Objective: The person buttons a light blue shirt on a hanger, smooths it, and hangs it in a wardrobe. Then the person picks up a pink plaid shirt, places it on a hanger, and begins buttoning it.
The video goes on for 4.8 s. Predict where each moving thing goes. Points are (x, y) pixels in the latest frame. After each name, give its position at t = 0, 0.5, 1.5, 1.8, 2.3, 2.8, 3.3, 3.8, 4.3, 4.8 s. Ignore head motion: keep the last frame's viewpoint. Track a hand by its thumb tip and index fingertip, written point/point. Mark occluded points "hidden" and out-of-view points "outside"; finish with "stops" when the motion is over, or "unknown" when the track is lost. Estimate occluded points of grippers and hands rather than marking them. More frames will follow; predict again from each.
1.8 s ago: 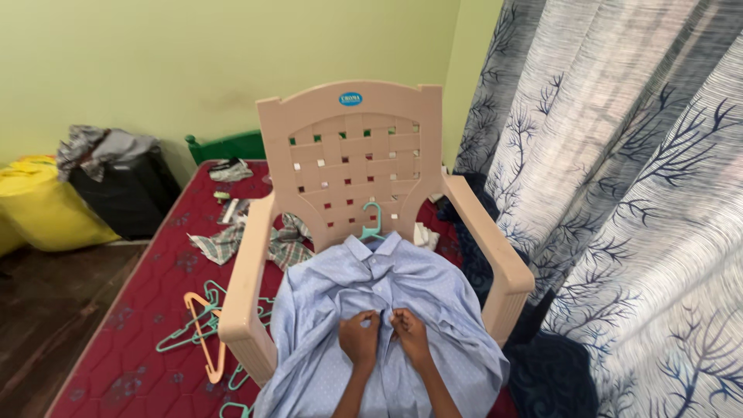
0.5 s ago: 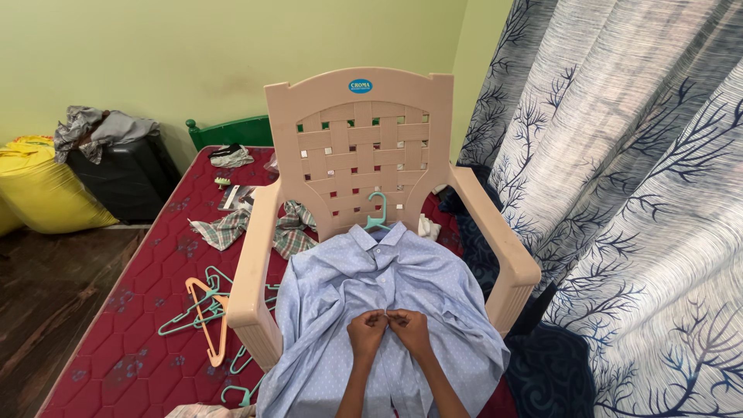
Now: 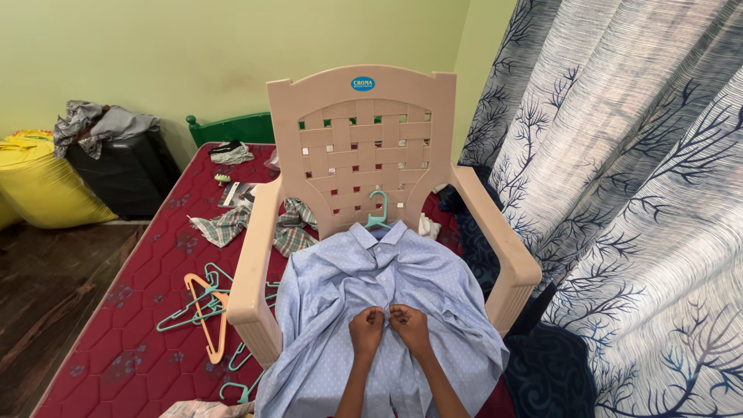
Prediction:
light blue shirt: (385, 320) (387, 321) (387, 322) (387, 322) (381, 307) (381, 306) (374, 310) (377, 313) stops
left hand: (380, 307)/(380, 308) (390, 309)/(386, 311) (384, 308)/(385, 307) (373, 306)/(378, 296) (362, 280)/(369, 276) (367, 304)/(355, 293) (348, 303)/(351, 292) (361, 303)/(357, 301) (360, 312)/(361, 311) (365, 314)/(360, 310)
right hand: (388, 316)/(386, 306) (390, 317)/(388, 311) (389, 311)/(387, 313) (398, 303)/(390, 304) (395, 281)/(387, 281) (392, 278)/(386, 281) (374, 305)/(385, 299) (388, 306)/(385, 309) (397, 306)/(394, 304) (380, 314)/(381, 310)

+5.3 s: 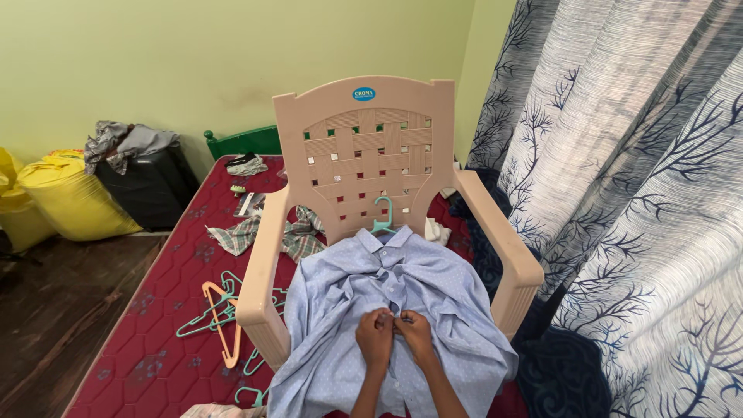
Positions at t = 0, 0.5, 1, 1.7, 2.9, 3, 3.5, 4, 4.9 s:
left hand: (389, 314)/(385, 311) (390, 318)/(388, 313) (391, 318)/(387, 312) (388, 315)/(389, 318) (383, 291)/(388, 286) (383, 287)/(387, 286) (381, 331)/(376, 322) (374, 331)/(377, 319) (387, 322)/(387, 321)
right hand: (392, 317)/(391, 318) (392, 318)/(391, 316) (394, 319)/(388, 313) (389, 319)/(389, 318) (388, 290)/(388, 291) (389, 287)/(389, 288) (385, 319)/(397, 316) (397, 312)/(398, 310) (393, 326)/(395, 322)

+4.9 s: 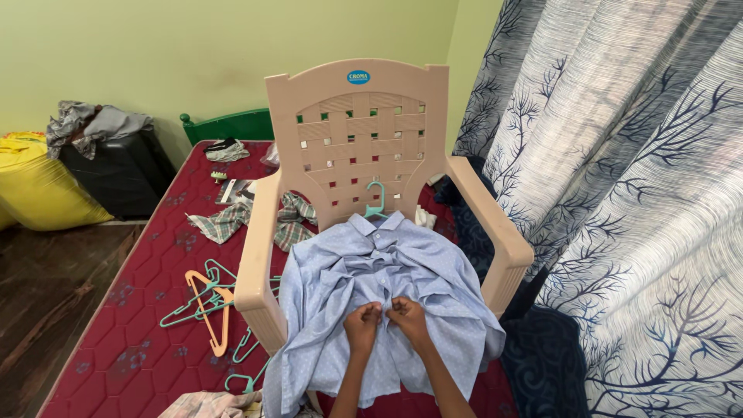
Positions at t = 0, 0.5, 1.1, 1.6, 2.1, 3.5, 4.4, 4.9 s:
left hand: (378, 303)/(378, 302) (379, 309)/(380, 303) (378, 308)/(378, 310) (374, 309)/(372, 300) (372, 299)/(376, 291) (387, 285)/(377, 286) (380, 295)/(376, 295) (382, 305)/(384, 302)
right hand: (384, 306)/(386, 303) (383, 312)/(384, 311) (381, 320)/(380, 319) (381, 312)/(380, 312) (384, 303)/(383, 305) (397, 298)/(395, 301) (391, 313)/(390, 306) (388, 307)/(389, 304)

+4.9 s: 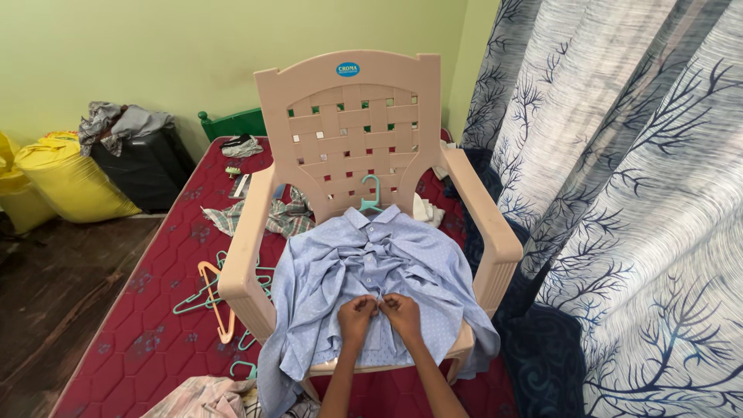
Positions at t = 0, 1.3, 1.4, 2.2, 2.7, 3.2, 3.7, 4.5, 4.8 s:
light blue shirt: (377, 291) (379, 289) (377, 290) (382, 292) (378, 279) (378, 278) (371, 311) (407, 381) (406, 379)
teal plastic hanger: (370, 204) (370, 204) (370, 204) (370, 204) (370, 204) (372, 199) (402, 162) (437, 221) (432, 251)
left hand: (374, 299)/(375, 296) (379, 297)/(380, 298) (378, 298)/(379, 298) (375, 285)/(372, 282) (378, 231)/(379, 225) (372, 247)/(370, 241) (341, 244)/(330, 212) (303, 279)/(295, 259) (293, 248)/(309, 238)
right hand: (379, 301)/(381, 299) (382, 308)/(383, 306) (380, 306)/(382, 306) (391, 294)/(388, 295) (387, 205)/(394, 195) (379, 166)/(377, 178) (417, 91)/(428, 105) (427, 101)/(490, 124) (444, 122)/(517, 144)

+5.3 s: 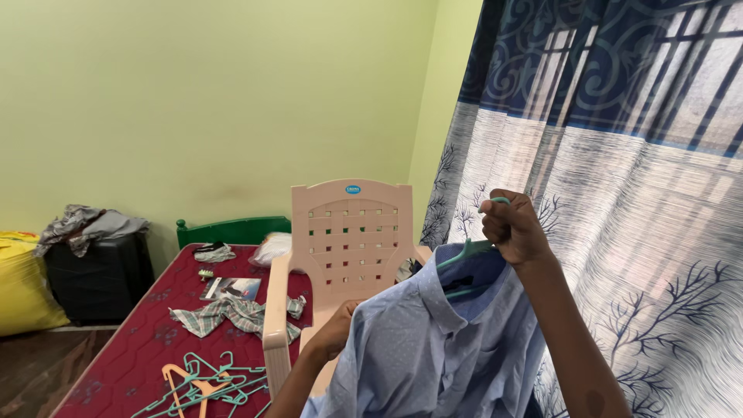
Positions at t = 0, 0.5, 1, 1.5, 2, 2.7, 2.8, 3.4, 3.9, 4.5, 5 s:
light blue shirt: (441, 362) (428, 362) (409, 373) (423, 375) (416, 371) (392, 380) (394, 382) (414, 386) (423, 385) (426, 381) (406, 368)
teal plastic hanger: (477, 247) (464, 250) (414, 276) (428, 273) (412, 280) (397, 288) (394, 288) (411, 289) (436, 289) (423, 290) (394, 262)
left hand: (378, 313)/(387, 314) (331, 323)/(337, 323) (368, 301)/(364, 284) (395, 290)/(391, 282) (392, 289)/(385, 281) (378, 297)/(371, 289) (379, 299)/(371, 291) (345, 330)/(337, 309) (335, 325)/(336, 330) (344, 330)/(338, 328) (302, 313)/(289, 325)
right hand: (487, 205)/(513, 214) (474, 207)/(493, 218) (410, 236)/(427, 243) (416, 233)/(432, 239) (470, 270)/(474, 248) (493, 316)/(483, 316) (486, 312)/(469, 308) (490, 318)/(486, 323) (518, 325)/(509, 325) (499, 314)/(495, 317) (475, 292)/(460, 291)

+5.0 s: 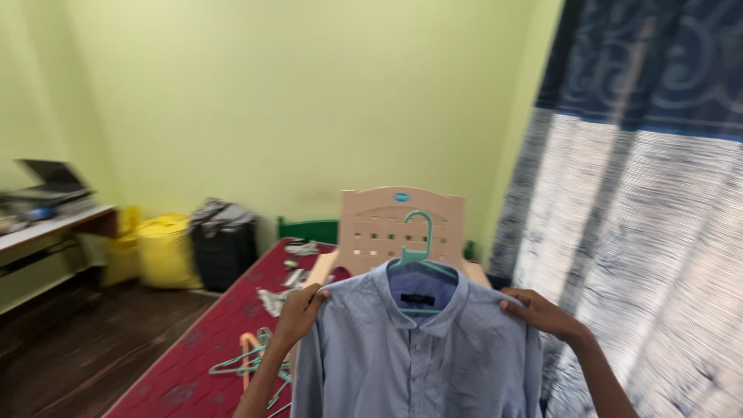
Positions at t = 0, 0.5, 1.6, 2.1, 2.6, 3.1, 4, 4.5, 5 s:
light blue shirt: (416, 360) (296, 343) outside hidden hidden hidden hidden hidden hidden
teal plastic hanger: (416, 257) (248, 227) hidden hidden hidden hidden hidden hidden hidden
left hand: (327, 289)/(318, 298) (131, 324)/(115, 346) unknown
right hand: (503, 301)/(494, 299) (358, 242)/(348, 238) outside unknown

